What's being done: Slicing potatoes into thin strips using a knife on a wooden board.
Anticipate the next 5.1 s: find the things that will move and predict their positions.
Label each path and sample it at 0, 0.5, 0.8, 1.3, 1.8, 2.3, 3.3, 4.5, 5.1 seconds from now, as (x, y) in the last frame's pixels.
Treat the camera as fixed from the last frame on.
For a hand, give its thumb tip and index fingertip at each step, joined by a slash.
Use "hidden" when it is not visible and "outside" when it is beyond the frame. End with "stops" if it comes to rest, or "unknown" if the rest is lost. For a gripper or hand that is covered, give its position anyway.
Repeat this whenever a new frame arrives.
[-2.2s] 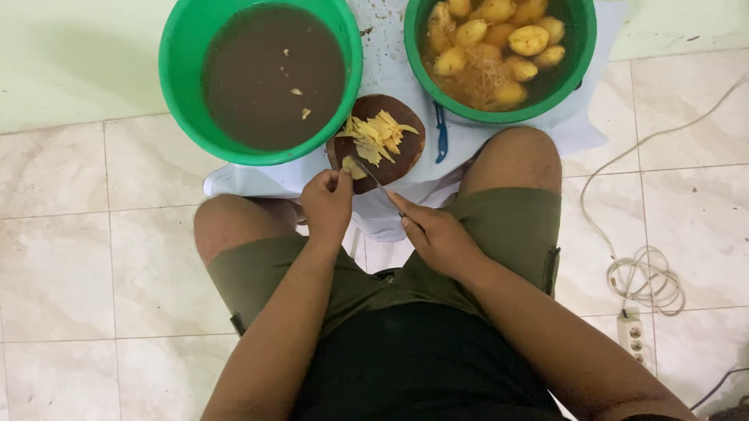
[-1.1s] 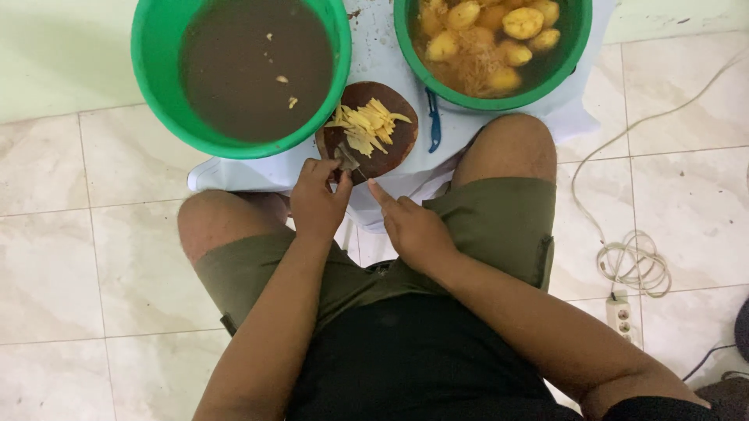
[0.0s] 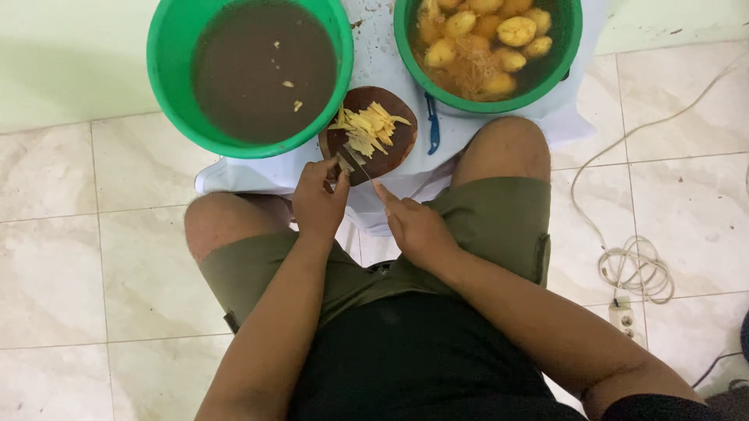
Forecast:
wooden-handled knife: (371, 179) (367, 187) (372, 179) (364, 189) (384, 177) (417, 106) (428, 100) (491, 70) (505, 59)
round wooden cutting board: (369, 134) (369, 134) (369, 134) (369, 134) (369, 134) (367, 138) (373, 166) (426, 48) (438, 59)
pile of thin potato strips: (369, 127) (369, 127) (369, 127) (369, 127) (369, 127) (367, 132) (376, 152) (436, 24) (453, 24)
left hand: (342, 172)/(335, 161) (340, 173)/(335, 166) (340, 172)/(333, 164) (336, 174)/(329, 162) (351, 160)/(349, 159) (334, 176)/(321, 169) (331, 169)/(348, 164) (403, 29)/(408, 32) (413, 27)/(415, 43)
right hand: (391, 214)/(375, 187) (387, 215)/(371, 191) (390, 207)/(372, 180) (385, 218)/(370, 194) (406, 204)/(394, 171) (426, 138)/(426, 134) (430, 133)/(435, 143) (514, 120)/(507, 81) (536, 105)/(522, 74)

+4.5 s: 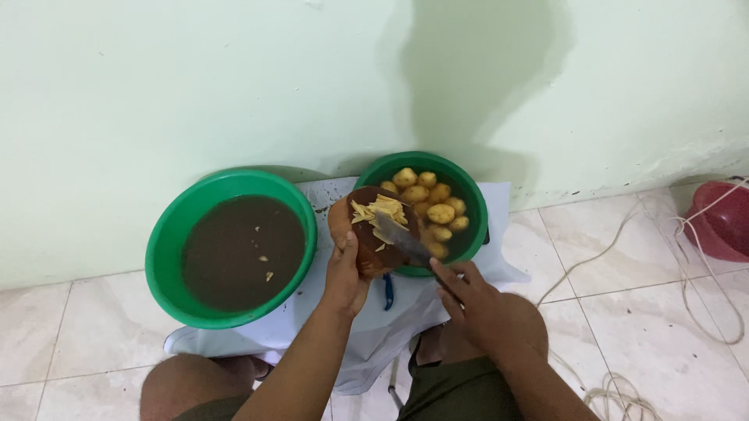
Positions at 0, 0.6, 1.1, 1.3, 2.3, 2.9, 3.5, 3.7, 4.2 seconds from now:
wooden-handled knife: (419, 251) (428, 244) (418, 260) (407, 261) (429, 241) (423, 254) (448, 247) (465, 250) (455, 249)
round wooden cutting board: (374, 232) (384, 239) (381, 260) (382, 259) (372, 255) (364, 258) (351, 290) (338, 334) (326, 306)
pile of thin potato strips: (380, 215) (391, 216) (411, 226) stops
left hand: (351, 228)/(358, 223) (357, 228)/(364, 231) (358, 244)/(362, 249) (359, 240)/(362, 247) (353, 236)/(351, 244) (339, 243)/(345, 247) (315, 290)/(328, 279) (292, 333)/(313, 324) (283, 305)/(290, 306)
right hand: (443, 288)/(432, 260) (458, 275)/(442, 254) (447, 296)/(429, 271) (429, 294)/(416, 274) (448, 279)/(437, 255) (439, 289)/(431, 265) (457, 285)/(458, 255) (470, 283)/(472, 258) (463, 287)/(464, 262)

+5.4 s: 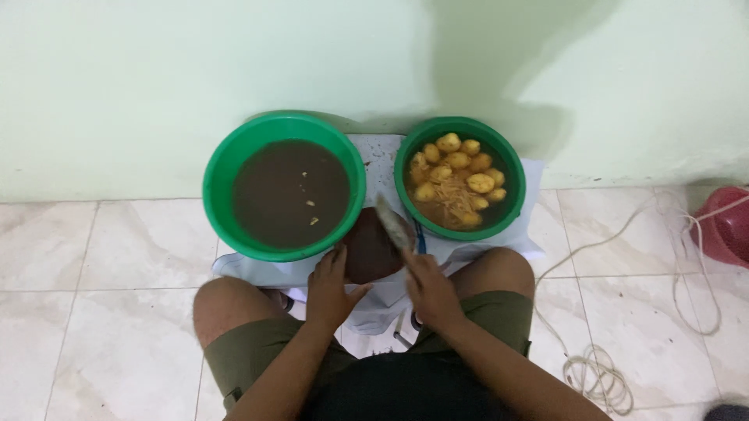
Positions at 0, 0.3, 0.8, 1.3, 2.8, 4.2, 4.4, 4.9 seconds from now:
peeled oval potato: (480, 182) (480, 182) (480, 182) (480, 182) (480, 182) (473, 192) (453, 213) (453, 213)
left hand: (370, 284)/(344, 245) (357, 286)/(344, 253) (336, 293)/(336, 273) (339, 293)/(340, 278) (340, 292)/(347, 284) stops
right hand: (409, 275)/(403, 245) (403, 254)/(399, 233) (454, 203)/(455, 180) (446, 213)/(442, 193) (464, 194)/(462, 188) (476, 187)/(476, 184) (468, 201)/(462, 200) (455, 218)/(459, 200)

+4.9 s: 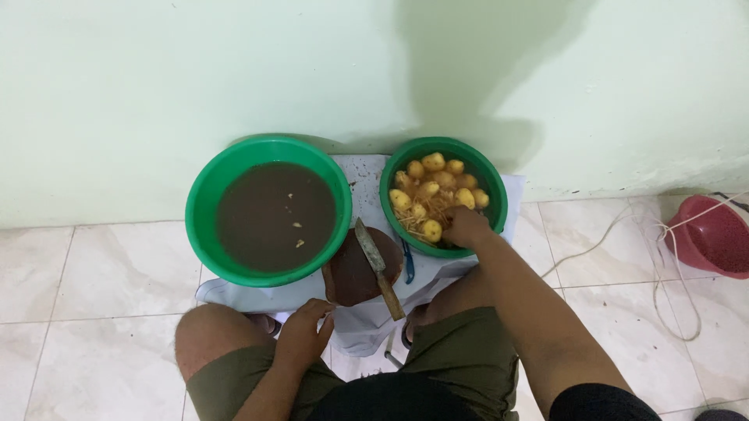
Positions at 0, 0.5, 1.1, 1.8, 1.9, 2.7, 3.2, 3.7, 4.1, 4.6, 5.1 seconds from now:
peeled elongated potato: hidden hidden hidden (432, 167) (436, 165) hidden hidden (437, 179) (449, 190) (437, 194) (439, 203)
left hand: (330, 319)/(334, 310) (329, 317)/(334, 308) (327, 317)/(333, 309) (330, 315)/(335, 309) (331, 315)/(334, 308) (331, 318)/(335, 309) (331, 317)/(334, 312) (333, 317)/(335, 311) (333, 318)/(337, 311) (404, 261)/(408, 248) (443, 210)/(439, 183)
right hand: (442, 235)/(445, 217) (411, 208)/(413, 204) (391, 181)/(399, 182) (446, 163)/(450, 158) (451, 165)/(456, 165) (428, 208)/(437, 200) (446, 207)/(446, 210) (450, 189)/(452, 172) (453, 189)/(465, 180) (447, 201)/(449, 184) (449, 211)/(452, 191)

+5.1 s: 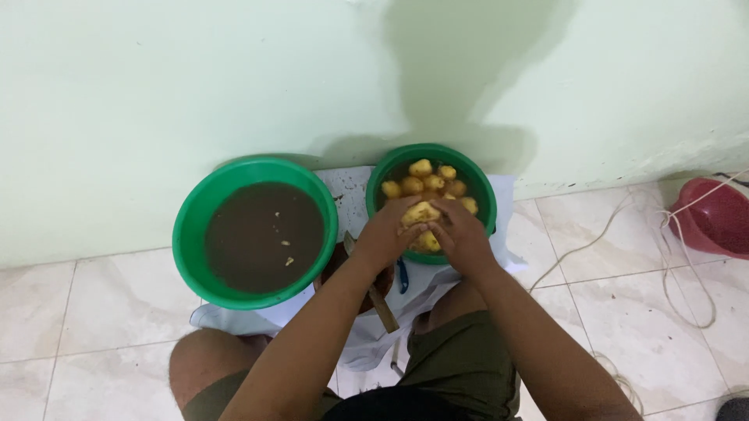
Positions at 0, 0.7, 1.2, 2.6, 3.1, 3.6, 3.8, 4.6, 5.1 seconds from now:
wooden-handled knife: (376, 296) (373, 278) (378, 295) (358, 311) (360, 311) (360, 307) (362, 310) (365, 310) (397, 331)
peeled elongated potato: (420, 214) (348, 288) (353, 290) (352, 281) (352, 281) (352, 280) (353, 281) (346, 286) (348, 287)
left hand: (424, 222)/(419, 194) (342, 301)/(337, 281) (357, 299)/(344, 277) (350, 292)/(341, 274) (350, 293)/(341, 274) (349, 291)/(341, 273) (350, 292)/(341, 273) (353, 294)/(341, 275) (358, 304)/(341, 274)
right hand: (430, 222)/(432, 201) (381, 296)/(387, 289) (401, 307)/(389, 317) (376, 326)/(374, 342) (377, 324)/(375, 342) (373, 317)/(372, 334) (378, 326)/(372, 343) (375, 315)/(378, 333) (414, 338)/(414, 367)

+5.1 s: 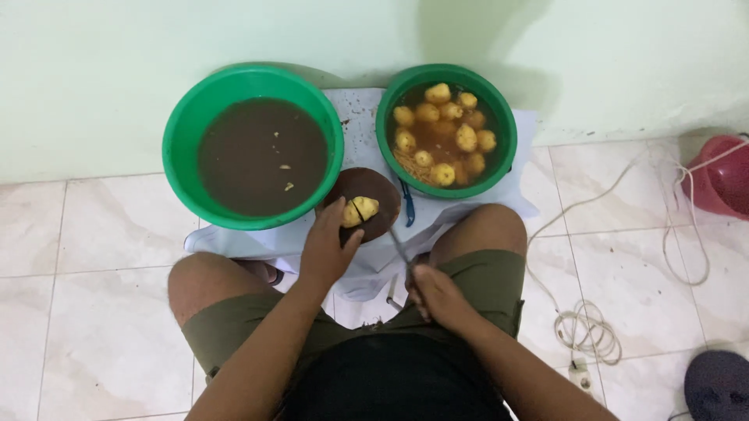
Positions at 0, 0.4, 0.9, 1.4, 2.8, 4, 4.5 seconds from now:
wooden-handled knife: (404, 255) (470, 215) (469, 206) (427, 214) (396, 236) (374, 242) (370, 240)
peeled potato half: (367, 207) (392, 186) (423, 160) (416, 164) stops
left hand: (360, 232)/(344, 199) (372, 209)/(377, 189) (425, 168)/(423, 142) (358, 224)/(349, 195) (349, 223)/(347, 202) (352, 216)/(348, 200) (351, 215)/(347, 200)
right hand: (417, 268)/(414, 296) (484, 225)/(454, 245) (484, 221)/(452, 238) (429, 221)/(411, 233) (405, 250)/(397, 264) (383, 253)/(379, 268) (379, 255)/(376, 271)

